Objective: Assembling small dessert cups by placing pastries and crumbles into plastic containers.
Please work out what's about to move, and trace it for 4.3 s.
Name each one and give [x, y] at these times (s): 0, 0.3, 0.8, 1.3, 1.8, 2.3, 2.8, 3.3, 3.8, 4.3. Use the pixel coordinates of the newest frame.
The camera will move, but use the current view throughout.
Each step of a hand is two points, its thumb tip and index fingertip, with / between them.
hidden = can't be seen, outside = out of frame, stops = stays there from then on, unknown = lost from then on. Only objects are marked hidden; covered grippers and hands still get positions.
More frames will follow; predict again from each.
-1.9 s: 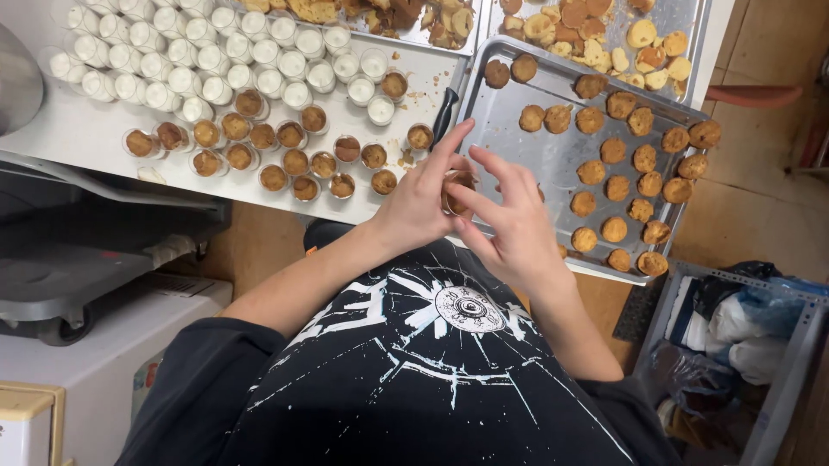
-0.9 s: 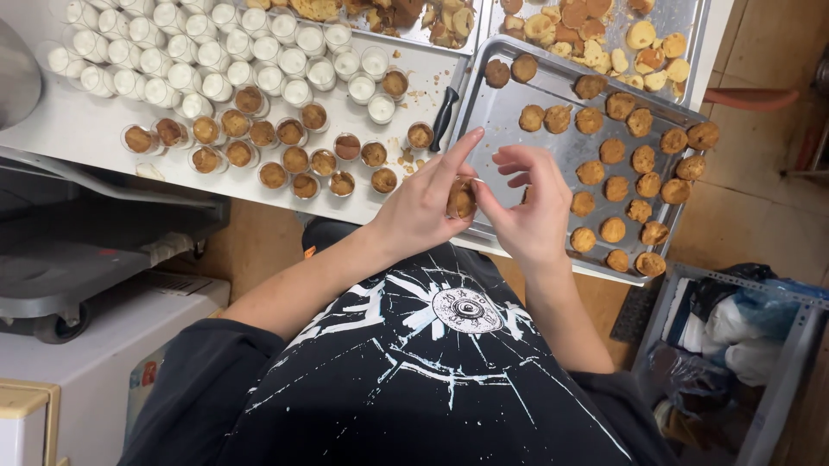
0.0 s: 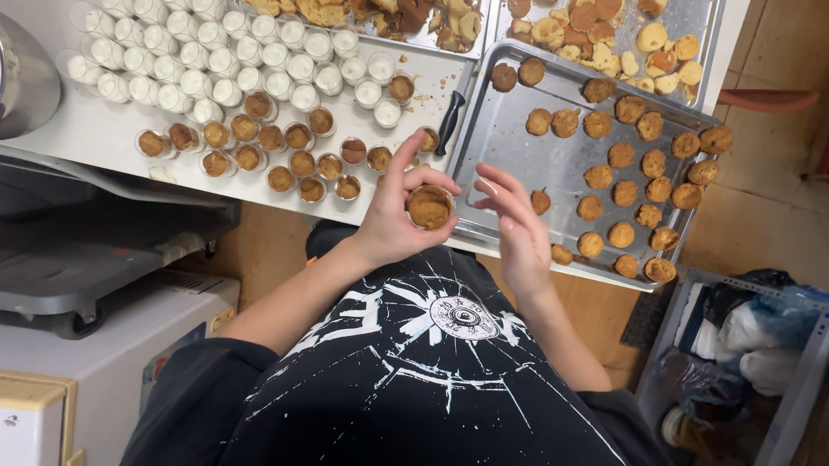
clear plastic dessert cup with cream and pastry: [429, 208] [446, 210] [442, 202] [399, 201] [334, 180] [266, 174] [126, 171] [123, 120] stops
left hand: [454, 223]/[420, 133] [466, 223]/[421, 126] [467, 214]/[411, 128] [425, 206]/[363, 132] [362, 196]/[296, 100] [292, 186]/[226, 84] [163, 161]/[74, 147] [152, 156]/[105, 146] [403, 139]/[393, 124] [401, 128]/[377, 107]
right hand: [506, 221]/[482, 186] [501, 239]/[497, 166] [554, 195]/[518, 166] [476, 199]/[449, 211] [343, 218]/[341, 168] [267, 206]/[277, 129] [371, 180]/[367, 149] [417, 190]/[415, 166] [513, 224]/[512, 222] [539, 224]/[550, 214]

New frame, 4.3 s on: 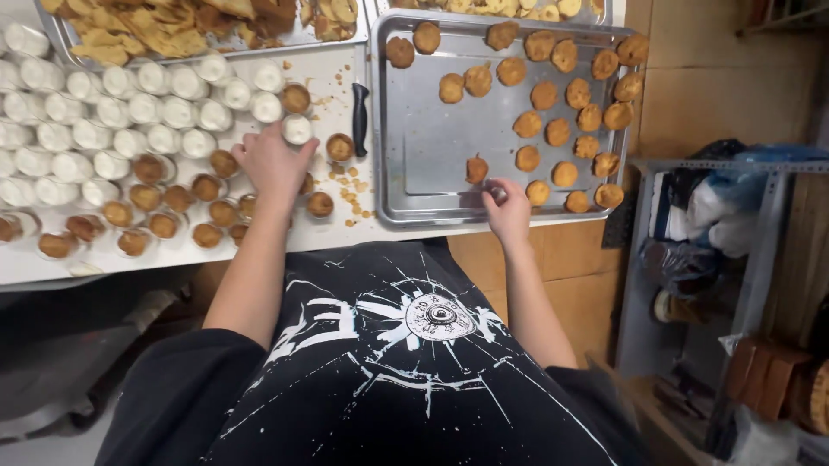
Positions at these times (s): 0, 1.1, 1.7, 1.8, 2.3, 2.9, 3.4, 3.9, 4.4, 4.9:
clear plastic cup with white cream: [297, 131] [421, 188] [344, 208] [337, 209] [326, 215] [319, 207] [330, 216] [334, 217] [329, 217] [275, 202]
round brown pastry: [527, 158] [486, 172] [367, 202] [359, 204] [340, 212] [337, 201] [345, 211] [344, 214] [343, 212] [289, 196]
left hand: [317, 146]/[286, 131] [425, 204]/[412, 166] [371, 225]/[356, 181] [365, 225]/[348, 182] [358, 228]/[336, 189] [350, 223]/[326, 184] [361, 231]/[339, 191] [363, 235]/[340, 189] [356, 230]/[335, 188] [306, 212]/[277, 178]
right hand: [486, 194]/[494, 181] [484, 173]/[487, 147] [371, 204]/[379, 185] [362, 205]/[371, 185] [355, 205]/[352, 196] [390, 204]/[386, 190] [352, 230]/[348, 202] [342, 243]/[335, 208] [356, 237]/[357, 212] [385, 188]/[382, 184]

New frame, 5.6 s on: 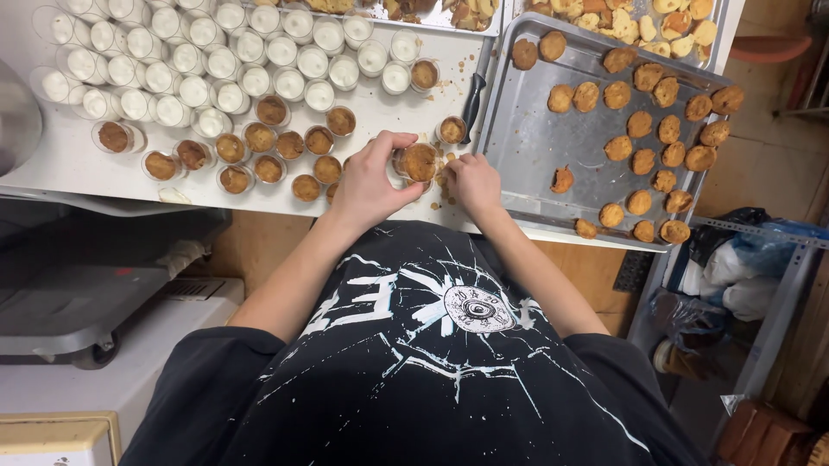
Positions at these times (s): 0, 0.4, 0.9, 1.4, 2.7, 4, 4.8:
clear plastic cup with white cream: [414, 163] [421, 164] [438, 177] [440, 181] [430, 204] [418, 115] [397, 118]
clear plastic cup with white cream: [395, 78] [395, 78] [395, 78] [395, 78] [395, 78] [395, 78] [385, 60]
round brown pastry: [417, 162] [424, 164] [441, 177] [442, 181] [431, 204] [419, 114] [398, 117]
left hand: [421, 183]/[408, 142] [422, 186]/[410, 145] [435, 198]/[431, 155] [437, 203]/[429, 159] [421, 223]/[415, 187] [417, 133]/[417, 77] [379, 84]/[385, 32]
right hand: [448, 174]/[450, 171] [445, 177]/[447, 173] [447, 189]/[447, 178] [454, 205]/[455, 184] [443, 240]/[442, 215] [488, 203]/[484, 189] [562, 202]/[557, 195]

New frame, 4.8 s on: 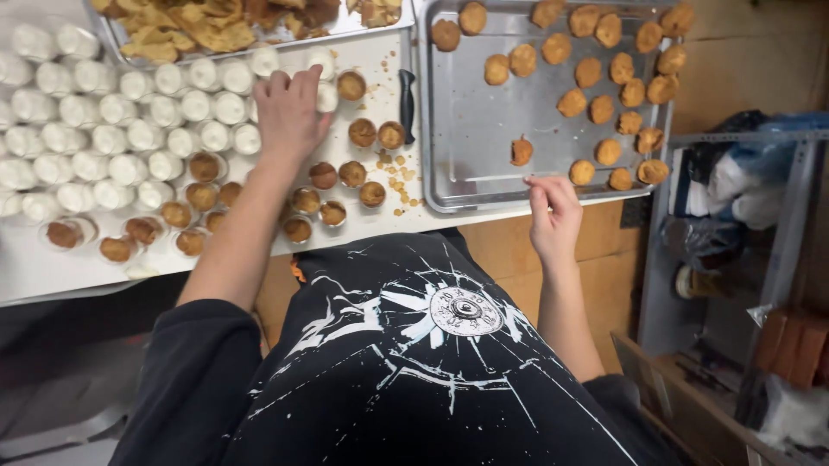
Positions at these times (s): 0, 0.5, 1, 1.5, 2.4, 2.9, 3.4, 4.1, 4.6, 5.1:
clear plastic cup with white cream: [324, 96] [332, 106] [480, 176] [620, 189] [692, 186] [702, 184] [722, 186] [743, 192] [749, 189] [733, 190]
round brown pastry: [607, 151] [607, 151] [608, 158] [653, 157] [692, 180] [723, 184] [748, 186] [765, 192] [773, 190] [757, 191]
left hand: [328, 116]/[317, 68] [339, 114]/[296, 71] [460, 192]/[438, 142] [564, 203]/[561, 147] [607, 197]/[621, 145] [610, 197]/[624, 143] [620, 196]/[635, 138] [635, 199]/[650, 138] [635, 198]/[651, 138] [628, 197]/[641, 139]
right hand: [535, 187]/[529, 181] [573, 156]/[579, 146] [597, 160]/[616, 148] [618, 155]/[617, 137] [612, 176]/[621, 161] [634, 168]/[644, 154] [652, 171]/[660, 156] [638, 191]/[642, 167] [649, 196]/[651, 173] [640, 198]/[647, 174]

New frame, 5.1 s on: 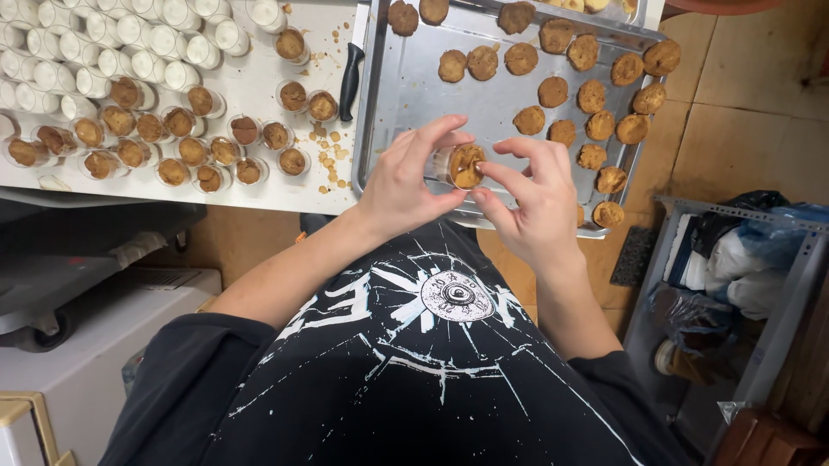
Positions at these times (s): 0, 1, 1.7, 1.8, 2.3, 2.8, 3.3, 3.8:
clear plastic cup with white cream: [460, 164] [437, 164] [429, 165] [431, 167] [398, 149] [306, 151] [277, 151] [268, 153]
round brown pastry: [468, 164] [443, 165] [434, 164] [435, 166] [398, 140] [319, 149] [294, 151] [281, 153]
left hand: [466, 192]/[459, 118] [442, 191]/[432, 118] [435, 190]/[420, 113] [436, 198]/[419, 106] [394, 183]/[392, 91] [334, 180]/[286, 107] [310, 178]/[256, 106] [298, 180]/[238, 108]
right hand: [470, 192]/[481, 167] [443, 204]/[455, 163] [469, 186]/[475, 166] [468, 188]/[475, 166] [439, 170]/[442, 136] [338, 178]/[346, 135] [296, 192]/[314, 140] [284, 191]/[300, 144]

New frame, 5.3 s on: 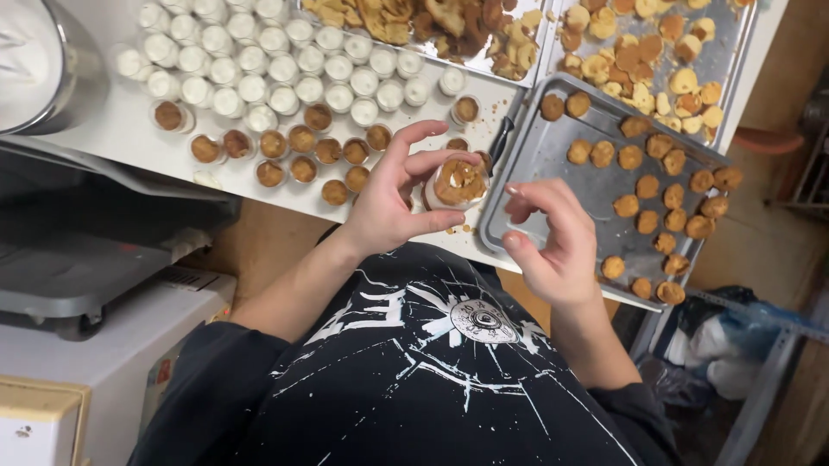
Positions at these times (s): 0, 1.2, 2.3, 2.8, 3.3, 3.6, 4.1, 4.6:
clear plastic cup with white cream: [456, 185] [472, 200] [417, 182] [392, 158] [400, 135] [399, 157] [400, 152] [419, 139]
round brown pastry: [460, 181] [472, 190] [416, 166] [397, 145] [399, 121] [399, 145] [405, 151] [421, 138]
left hand: [457, 219]/[443, 130] [466, 220]/[468, 150] [399, 185]/[424, 137] [334, 134]/[416, 101] [356, 100]/[425, 113] [351, 116]/[436, 126] [417, 173]/[404, 134] [429, 155]/[427, 110]
right hand: [501, 233]/[512, 190] [549, 230]/[523, 195] [566, 233]/[544, 217] [535, 235]/[516, 214] [530, 236]/[512, 217] [528, 234]/[509, 218] [525, 238]/[508, 222] [544, 259]/[526, 242]

